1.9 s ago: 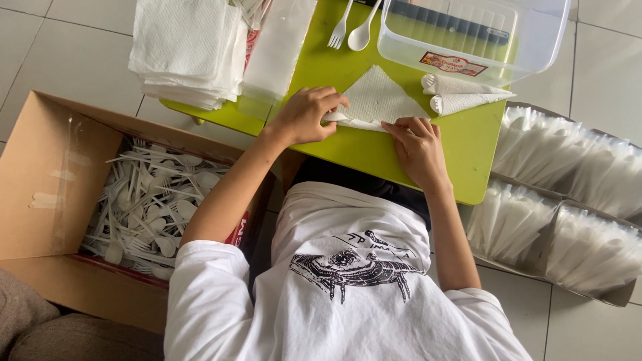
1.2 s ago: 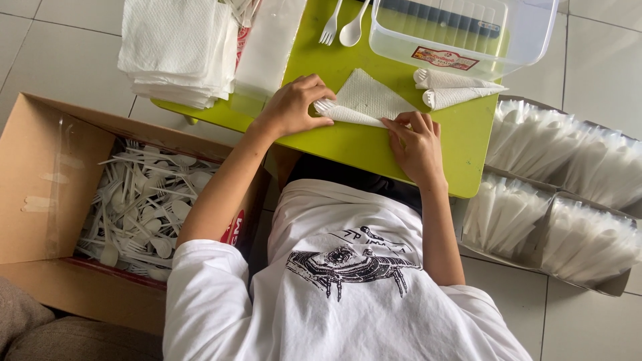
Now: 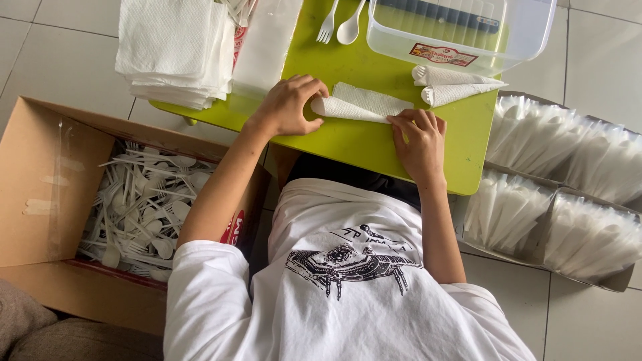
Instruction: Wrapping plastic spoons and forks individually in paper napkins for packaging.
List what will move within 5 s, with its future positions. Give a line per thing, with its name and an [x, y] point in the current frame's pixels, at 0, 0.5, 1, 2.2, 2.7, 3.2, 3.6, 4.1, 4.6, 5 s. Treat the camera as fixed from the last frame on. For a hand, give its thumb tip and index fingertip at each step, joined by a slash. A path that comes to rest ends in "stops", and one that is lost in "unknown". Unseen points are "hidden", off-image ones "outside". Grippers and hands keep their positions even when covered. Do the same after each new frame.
napkin-wrapped plastic spoon and fork: [358, 106] [361, 105] [357, 107] [356, 102] [365, 106] [371, 110] [366, 108] [367, 105] [372, 135] [377, 138]
left hand: [321, 120]/[326, 95] [321, 101]/[323, 85] [316, 113]/[320, 93] [313, 99]/[319, 89] [328, 94]/[332, 91] [323, 96]/[329, 91] [322, 94]/[325, 86] [329, 96]/[330, 89] [337, 125]/[342, 117] [340, 126]/[338, 127]
right hand: [395, 124]/[388, 120] [396, 121]/[394, 120] [397, 121]/[395, 116] [391, 125]/[396, 114] [405, 121]/[409, 114] [406, 121]/[412, 112] [405, 123]/[412, 112] [406, 122]/[410, 115] [413, 146]/[409, 144] [421, 145]/[418, 143]

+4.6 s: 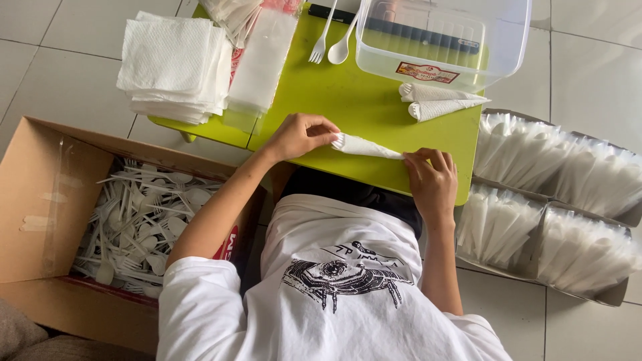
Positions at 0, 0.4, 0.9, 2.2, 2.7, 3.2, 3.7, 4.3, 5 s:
napkin-wrapped plastic spoon and fork: [368, 147] [374, 151] [374, 143] [435, 115] stops
white paper napkin: hidden hidden hidden hidden hidden [159, 57] [147, 59] [211, 38] [288, 109]
left hand: [334, 138]/[339, 131] [337, 139]/[335, 141] [335, 142]/[338, 136] [384, 142]/[393, 125] [261, 78]/[262, 67] [167, 39]/[132, 16] [161, 63]/[144, 44] [222, 70]/[214, 32] [305, 144]/[303, 112]
right hand: [408, 158]/[404, 156] [416, 157]/[412, 155] [418, 154]/[411, 153] [475, 121]/[475, 103] [363, 107]/[355, 97] [321, 76]/[304, 41] [293, 57]/[292, 56] [310, 38]/[306, 36] [318, 54]/[322, 47]

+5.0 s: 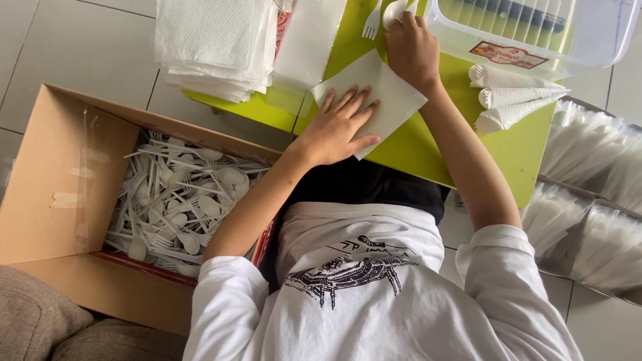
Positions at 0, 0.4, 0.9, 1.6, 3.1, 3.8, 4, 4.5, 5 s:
white paper napkin: [371, 102] [370, 104] [381, 119] [405, 124] [405, 124] [403, 117] [404, 115] [409, 121] [404, 120]
white plastic spoon and fork pair: hidden hidden [417, 33] [418, 139] [389, 108] [457, 107] [438, 121] [399, 124] [398, 124]
left hand: [377, 139]/[374, 102] [378, 141]/[375, 106] [380, 155]/[387, 126] [386, 124]/[413, 109] [394, 127]/[419, 94] [368, 127]/[393, 120] [364, 121]/[396, 114] [374, 117]/[383, 113] [374, 129]/[382, 73]
right hand: [389, 35]/[395, 27] [405, 44]/[404, 46] [433, 42]/[430, 43] [432, 151]/[436, 139] [404, 139]/[407, 131] [453, 135]/[459, 130] [444, 139]/[449, 132] [427, 143]/[428, 135] [423, 147]/[425, 138]

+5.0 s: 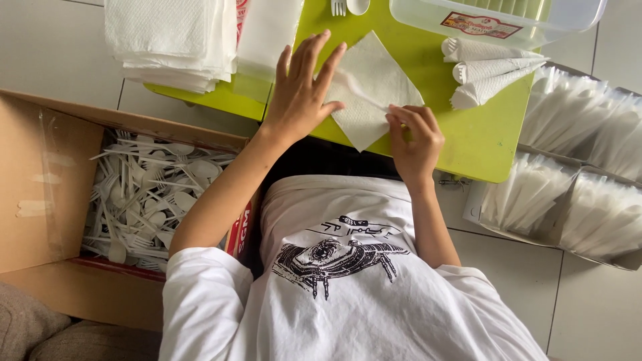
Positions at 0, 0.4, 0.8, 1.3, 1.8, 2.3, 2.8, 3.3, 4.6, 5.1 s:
white paper napkin: [368, 90] [357, 81] [368, 93] [359, 89] [364, 96] [369, 94] [368, 85] stops
white plastic spoon and fork pair: [363, 95] [457, 54] [466, 58] [462, 56] [460, 57] [442, 61] [361, 109] [364, 125] [363, 118] [366, 117]
left hand: [344, 104]/[341, 42] [352, 161]/[365, 121] [347, 117]/[346, 115] [345, 112]/[348, 97] [367, 127]/[349, 116] [342, 106]/[362, 103] [363, 109]/[370, 107] [349, 116]/[355, 125] [355, 114]/[352, 117] [357, 113]/[352, 119]
right hand: [390, 117]/[391, 107] [450, 106]/[452, 99] [456, 108]/[456, 99] [454, 107]/[456, 99] [452, 109]/[455, 101] [444, 109]/[448, 101] [392, 120]/[392, 117] [378, 125]/[376, 121] [409, 123]/[397, 119] [414, 122]/[400, 115]

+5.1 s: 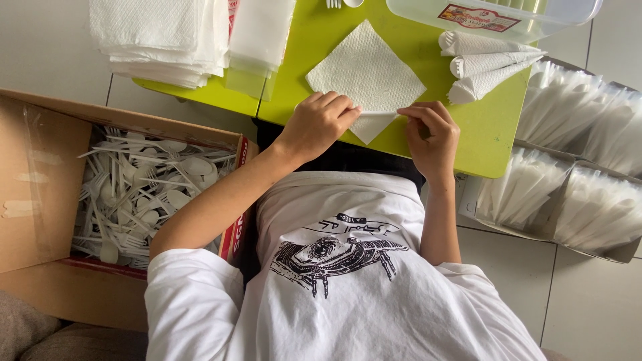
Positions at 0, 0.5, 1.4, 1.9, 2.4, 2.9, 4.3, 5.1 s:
white plastic spoon and fork pair: [364, 113] [363, 114] [359, 113] [353, 112] [348, 111] [342, 110] hidden hidden
left hand: [355, 109]/[350, 115] [354, 109]/[349, 115] [334, 109]/[352, 111] [335, 113]/[352, 100] [339, 107]/[345, 111] [322, 119]/[328, 93] [323, 83]/[315, 80] [323, 87]/[305, 83]
right hand: [413, 118]/[399, 112] [415, 121]/[396, 115] [385, 130]/[382, 108] [373, 102]/[371, 89] [368, 108]/[362, 103] [379, 121]/[368, 111] [391, 111]/[383, 102] [395, 111]/[389, 103]

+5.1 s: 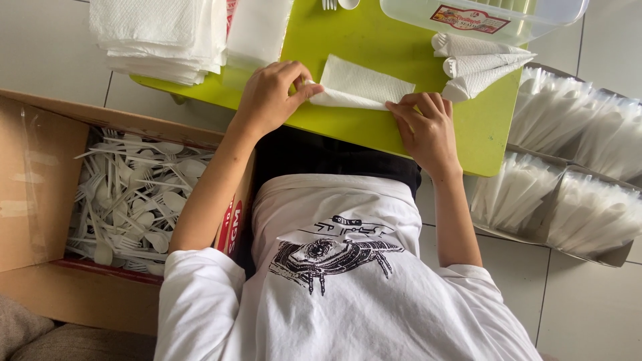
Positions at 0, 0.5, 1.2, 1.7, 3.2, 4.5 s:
white paper napkin: [359, 88] [356, 91] [352, 97] [353, 98] [352, 94] [470, 120]
left hand: [323, 88]/[304, 84] [324, 113]/[314, 80] [309, 84]/[304, 80] [318, 92]/[308, 79] [317, 93]/[316, 70] [438, 142]/[442, 130]
right hand: [393, 113]/[387, 105] [394, 114]/[388, 105] [393, 113]/[391, 106] [395, 110]/[395, 105] [397, 100]/[396, 97] [512, 91]/[513, 86]

